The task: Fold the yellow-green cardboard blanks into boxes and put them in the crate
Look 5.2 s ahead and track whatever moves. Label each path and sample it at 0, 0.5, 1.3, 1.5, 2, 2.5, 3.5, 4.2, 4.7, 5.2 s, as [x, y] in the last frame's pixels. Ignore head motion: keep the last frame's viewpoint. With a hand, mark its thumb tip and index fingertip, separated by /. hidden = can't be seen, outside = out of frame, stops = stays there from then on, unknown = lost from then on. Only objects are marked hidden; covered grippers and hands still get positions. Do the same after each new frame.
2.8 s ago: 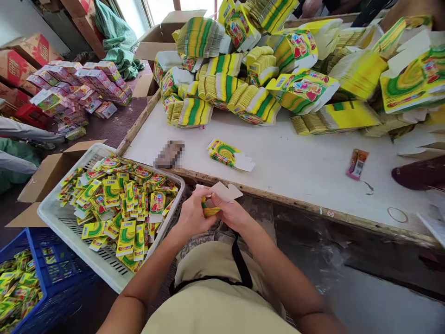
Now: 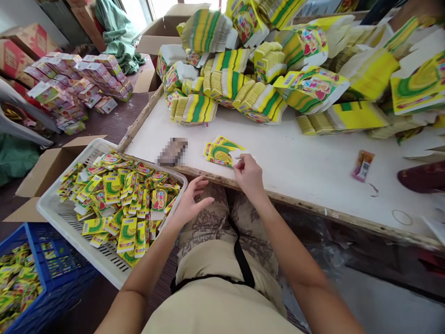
yellow-green cardboard box blank: [222, 155] [220, 158] [197, 188] [201, 192] [204, 196] [212, 202] [204, 198] [206, 198] stops
left hand: [211, 198]/[204, 178] [217, 194]/[215, 186] unknown
right hand: [239, 166]/[236, 158] [232, 164]/[228, 157] [203, 203]/[207, 190] [215, 193]/[212, 192] [217, 199]/[218, 179] [214, 195]/[207, 180] [210, 205]/[198, 189] [207, 209]/[199, 201] stops

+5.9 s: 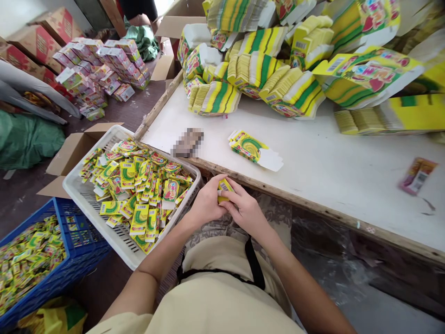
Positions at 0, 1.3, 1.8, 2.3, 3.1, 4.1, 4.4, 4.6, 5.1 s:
right hand: [223, 200]/[215, 195] [227, 201]/[222, 195] [226, 202]/[224, 184] [223, 202]/[237, 171] [233, 201]/[230, 191] [229, 202]/[229, 201] stops

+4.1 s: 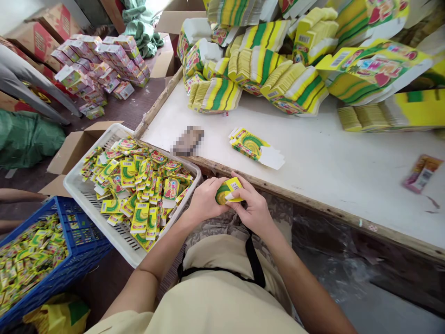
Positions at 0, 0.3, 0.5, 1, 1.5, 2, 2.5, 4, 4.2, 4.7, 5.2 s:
yellow-green cardboard box blank: [228, 192] [228, 192] [229, 192] [227, 193] [225, 196] [226, 196] [226, 196] [218, 200] [218, 200] [217, 199] [223, 202]
left hand: [229, 202]/[229, 182] [228, 201]/[229, 182] [229, 202]/[229, 182] [228, 203]/[230, 183] [223, 205]/[226, 183] [221, 204]/[227, 184] [217, 203]/[226, 183] [212, 203]/[213, 202] [211, 203]/[213, 197] [212, 203]/[213, 196] [218, 206]/[220, 203]
right hand: [229, 201]/[230, 200] [229, 200]/[229, 200] [229, 200]/[229, 200] [230, 201]/[229, 203] [228, 205]/[225, 205] [226, 204]/[222, 204] [226, 204]/[220, 207] [230, 210]/[227, 205] [229, 210]/[228, 206] [230, 214]/[230, 202] [237, 205]/[243, 185]

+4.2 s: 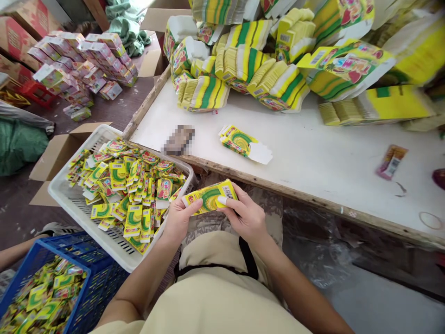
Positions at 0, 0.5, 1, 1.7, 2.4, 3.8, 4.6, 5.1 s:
yellow-green cardboard box blank: [241, 143] [241, 143] [241, 143] [241, 143] [242, 142] [204, 181] [221, 195] [227, 196]
left hand: [203, 201]/[205, 195] [204, 201]/[205, 194] [210, 204]/[212, 201] [210, 202]/[212, 198] unknown
right hand: [221, 206]/[220, 203] [222, 210]/[221, 199] [228, 201]/[233, 181] [230, 195]/[232, 172] [253, 151]/[253, 146] [207, 201]/[212, 186] unknown

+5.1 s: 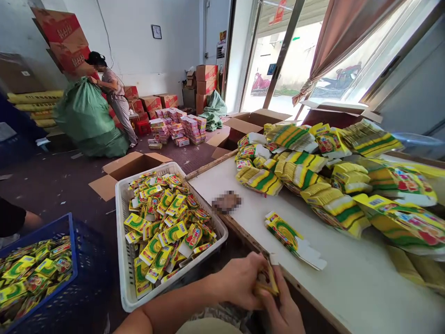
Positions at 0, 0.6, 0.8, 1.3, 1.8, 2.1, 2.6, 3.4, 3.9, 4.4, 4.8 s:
yellow-green cardboard box blank: [266, 279] [259, 262] [263, 263] [261, 261] hidden hidden hidden hidden hidden hidden hidden
yellow-green cardboard box blank: [289, 238] [289, 238] [289, 238] [289, 238] [287, 229] [289, 229] [252, 244] [270, 281] [261, 272] [256, 265] [257, 255]
left hand: [266, 309]/[269, 271] [252, 272]/[260, 253] [255, 274]/[265, 257] [256, 277]/[264, 253] [201, 222]/[196, 206] [251, 261]/[250, 239] [252, 233]/[253, 236] [266, 297]/[274, 263] [254, 282]/[260, 256] [254, 280]/[258, 259] [252, 260]/[242, 235]
right hand: [263, 286]/[264, 264] [266, 278]/[258, 269] [269, 270]/[263, 268] [261, 271]/[264, 247] [294, 241]/[299, 234] [294, 244]/[300, 238] [250, 264]/[258, 254] [275, 273]/[275, 252] [266, 281]/[260, 258] [260, 279]/[255, 267] [267, 275]/[266, 258]

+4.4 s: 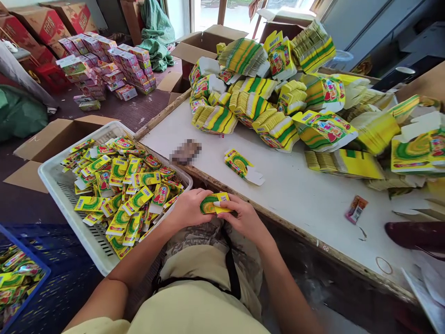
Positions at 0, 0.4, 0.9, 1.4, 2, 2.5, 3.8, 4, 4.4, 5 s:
yellow-green cardboard box blank: [241, 165] [241, 165] [241, 165] [240, 163] [204, 185] [215, 197] [219, 204] [214, 204] [214, 202] [212, 197]
left hand: [214, 215]/[215, 198] [210, 201]/[199, 183] [209, 198]/[200, 190] [138, 171]/[125, 164] [200, 174]/[210, 176] [212, 193]/[213, 192] [213, 216]/[215, 197] [208, 214]/[213, 197] [207, 212]/[212, 193] [209, 203]/[197, 184]
right hand: [218, 212]/[213, 205] [223, 208]/[221, 195] [224, 204]/[226, 186] [241, 173]/[248, 164] [210, 209]/[217, 195] [228, 202]/[224, 199] [226, 208]/[226, 191] [223, 213]/[217, 206] [219, 212]/[215, 202] [223, 208]/[220, 200]

